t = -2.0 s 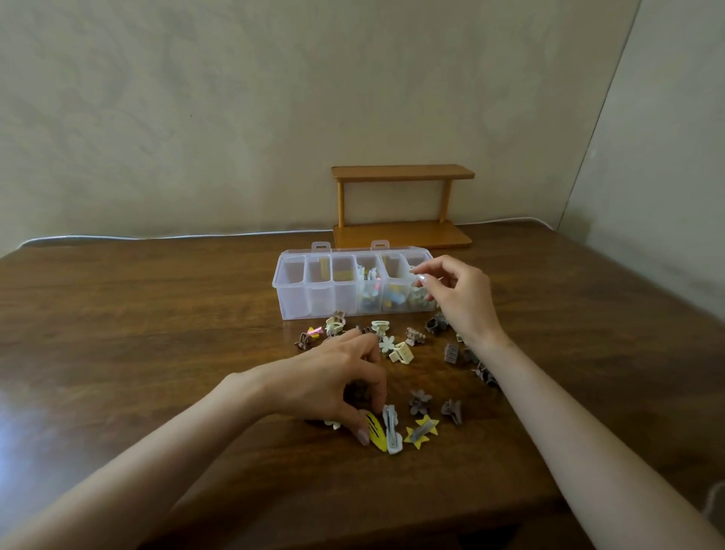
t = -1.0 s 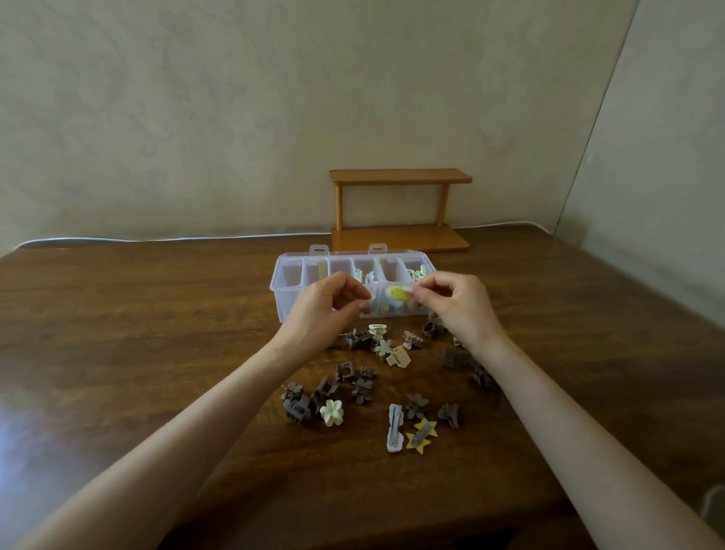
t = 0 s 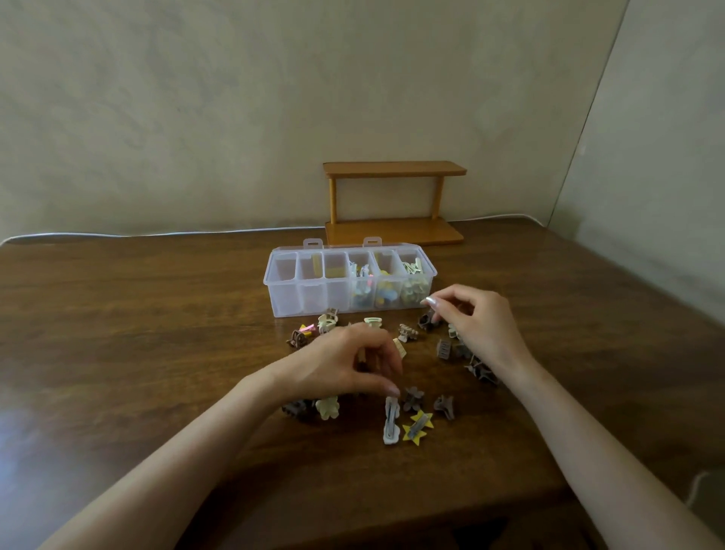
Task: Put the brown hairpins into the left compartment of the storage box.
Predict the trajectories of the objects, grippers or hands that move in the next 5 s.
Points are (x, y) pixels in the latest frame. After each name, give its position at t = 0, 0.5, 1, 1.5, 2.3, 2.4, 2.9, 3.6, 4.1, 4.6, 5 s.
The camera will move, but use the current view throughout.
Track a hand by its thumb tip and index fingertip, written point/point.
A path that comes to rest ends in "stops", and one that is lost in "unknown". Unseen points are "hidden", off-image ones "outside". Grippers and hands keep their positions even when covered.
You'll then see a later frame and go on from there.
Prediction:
long white hair clip: (391, 420) (394, 420) (421, 440) (387, 360) (337, 268) (347, 254) hidden hidden hidden hidden hidden
yellow star hair clip: (417, 426) (417, 426) (443, 442) (397, 369) (406, 346) (407, 342) (413, 325) (404, 292) (356, 251) (358, 264) (357, 262)
small pink hair clip: (307, 329) (307, 329) (307, 329) (307, 329) (307, 329) (307, 329) (307, 329) (307, 329) (304, 325) (303, 318) (309, 301)
pale yellow claw clip: (399, 348) (399, 348) (399, 348) (397, 339) (393, 327) stops
brown flower claw clip: (412, 398) (412, 398) (419, 424) (400, 395) (378, 360) stops
left hand: (401, 391)/(404, 368) (402, 431)/(410, 394) (428, 443)/(459, 425) (393, 362)/(401, 339) (340, 260)/(331, 260) (348, 239)/(340, 244) (350, 251)/(370, 258) (291, 271)/(306, 270) (316, 333)/(315, 317) (312, 322)/(313, 314) (315, 310)/(317, 293)
right hand: (430, 299)/(424, 304) (442, 313)/(433, 318) (457, 304)/(448, 310) (441, 315)/(434, 316) (389, 343)/(389, 333) (393, 334)/(394, 327) (418, 314)/(410, 309) (414, 286)/(408, 281) (363, 236)/(361, 242) (376, 250)/(360, 259) (358, 262)/(360, 263)

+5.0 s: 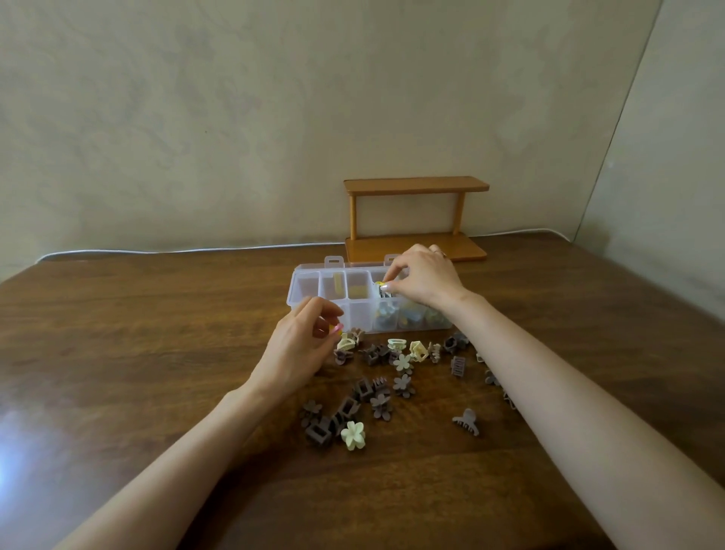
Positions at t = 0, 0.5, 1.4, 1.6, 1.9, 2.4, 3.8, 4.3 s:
yellow star hair clip: (383, 286) (389, 293) (420, 285) stops
small pink hair clip: (336, 329) (342, 327) (410, 267) (421, 277) stops
pale yellow claw clip: (418, 352) (418, 352) (418, 352) (418, 352) (418, 352) (418, 352) (415, 348) (424, 289)
left hand: (339, 331)/(341, 314) (345, 331)/(342, 323) (391, 268)/(383, 265) (380, 265)/(376, 265) (360, 266)/(361, 263) (313, 298)/(317, 289) (323, 304)/(324, 295) (333, 312)/(338, 296)
right hand: (381, 282)/(383, 283) (385, 262)/(383, 283) (464, 258)/(451, 266) (467, 256)/(453, 266) (475, 256)/(461, 264) (497, 252)/(481, 259) (411, 357)/(400, 341) (421, 287)/(419, 280)

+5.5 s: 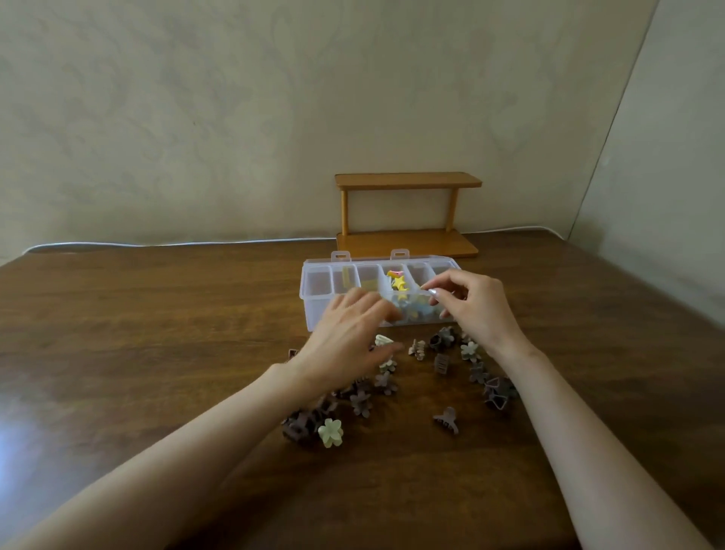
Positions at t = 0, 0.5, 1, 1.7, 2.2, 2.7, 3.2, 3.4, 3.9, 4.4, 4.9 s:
small dark brown claw clip: hidden (417, 339) (369, 269) (371, 312) (371, 312) (371, 312) (371, 312) (371, 312) (371, 312) (371, 312) hidden
small brown openwork claw clip: (293, 359) (293, 359) (293, 359) (293, 359) (293, 359) (293, 359) (293, 359) (293, 359) (295, 352) (315, 360) (317, 350)
left hand: (406, 341)/(403, 313) (420, 350)/(430, 328) (368, 275)/(369, 257) (330, 309)/(335, 301) (354, 356)/(358, 332) (342, 336)/(352, 328) (325, 359)/(329, 348) (317, 342)/(326, 334) (293, 356)/(308, 344) (310, 368)/(332, 345) (317, 359)/(326, 339)
right hand: (436, 290)/(424, 288) (439, 291)/(429, 289) (437, 293)/(426, 291) (412, 312)/(402, 305) (401, 355)/(385, 337) (394, 342)/(371, 342) (392, 337)/(379, 340) (394, 336)/(380, 341) (393, 336)/(381, 340) (386, 335)/(373, 335) (340, 388)/(331, 361)

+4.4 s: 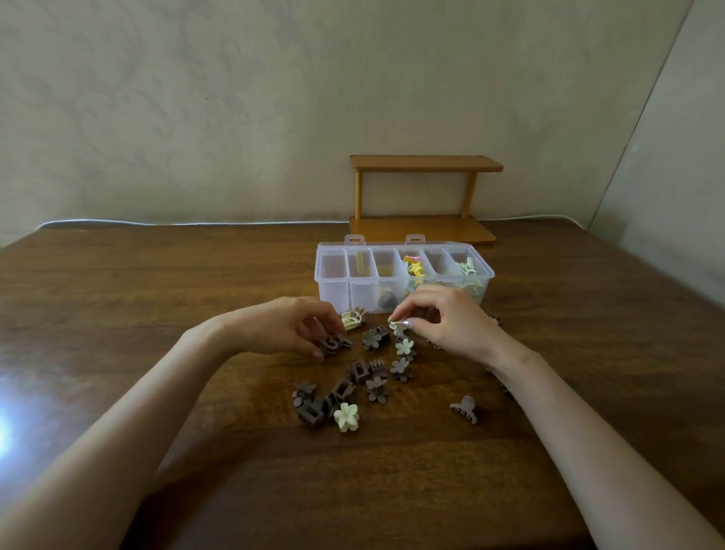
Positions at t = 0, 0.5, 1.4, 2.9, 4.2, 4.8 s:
brown rectangular claw clip: (359, 371) (359, 370) (385, 272) hidden hidden hidden
brown rectangular claw clip: (342, 390) (342, 390) (342, 390) (409, 277) hidden hidden
brown rectangular claw clip: (312, 413) (312, 413) (312, 413) (312, 413) (313, 408) (357, 343)
left hand: (325, 352)/(347, 329) (331, 343)/(341, 323) (337, 320)/(343, 310) (340, 317)/(338, 317) (319, 446)/(353, 373) (377, 361)/(373, 326)
right hand: (403, 321)/(390, 321) (355, 373)/(347, 345) (391, 247)/(390, 232) (402, 289)/(402, 272) (387, 309)/(376, 308) (392, 318)/(379, 316)

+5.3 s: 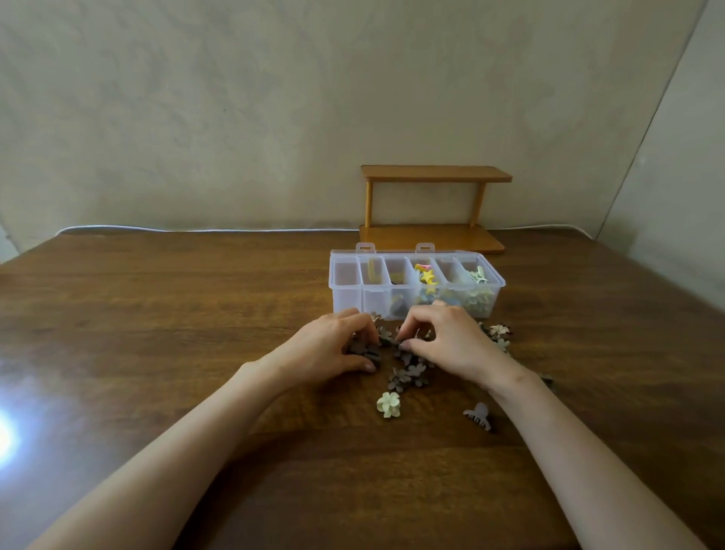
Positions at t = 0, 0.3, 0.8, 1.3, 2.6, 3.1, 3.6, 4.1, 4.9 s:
small brown openwork claw clip: (344, 345) (344, 345) (344, 345) (344, 345) (344, 345) (344, 345) (344, 345) (344, 345) (338, 328)
dark brown claw clip: (403, 347) (403, 349) (396, 313) (421, 286) hidden hidden hidden hidden hidden
brown claw clip: hidden hidden hidden hidden hidden (387, 335) (392, 342) (396, 319) hidden
left hand: (375, 365)/(377, 340) (379, 364)/(380, 337) (378, 327)/(383, 307) (353, 329)/(350, 321) (356, 324)/(359, 318) (372, 336)/(370, 321) (358, 320)/(357, 327) (349, 326)/(341, 322) (340, 312)/(336, 313)
right hand: (398, 344)/(396, 339) (392, 347)/(400, 341) (397, 323)/(400, 299) (427, 284)/(423, 277) (423, 304)/(410, 302) (380, 342)/(378, 315) (387, 345)/(386, 329) (389, 329)/(389, 310) (389, 304)/(383, 305)

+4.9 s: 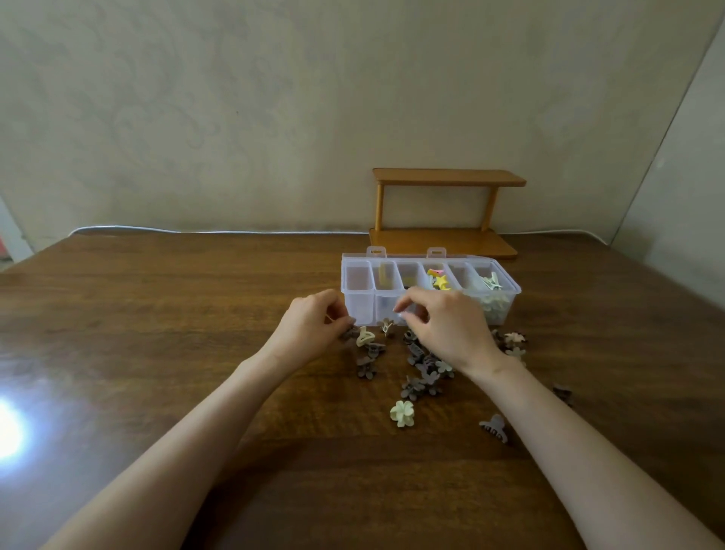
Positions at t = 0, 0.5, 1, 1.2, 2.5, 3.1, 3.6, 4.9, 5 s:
brown flower claw clip: (367, 367) (367, 367) (367, 367) (367, 367) (369, 273) hidden hidden hidden hidden
small beige claw clip: (386, 327) (389, 331) (395, 270) hidden hidden hidden hidden hidden hidden
brown flower claw clip: (412, 388) (412, 388) (412, 388) (412, 388) (412, 388) (412, 388) (412, 388) (406, 364) (405, 363)
left hand: (352, 317)/(348, 318) (352, 317)/(349, 319) (346, 316)/(343, 311) (378, 345)/(364, 333) (373, 279)/(372, 264) (371, 291)/(374, 282) (386, 328)/(392, 316) (405, 371)/(407, 356) (405, 368)/(403, 353)
right hand: (401, 310)/(396, 311) (386, 325)/(390, 326) (399, 265)/(402, 267) (396, 266)/(395, 266) (406, 341)/(402, 333) (441, 320)/(426, 320) (429, 344)/(419, 330) (425, 369)/(417, 351) (427, 384)/(414, 359)

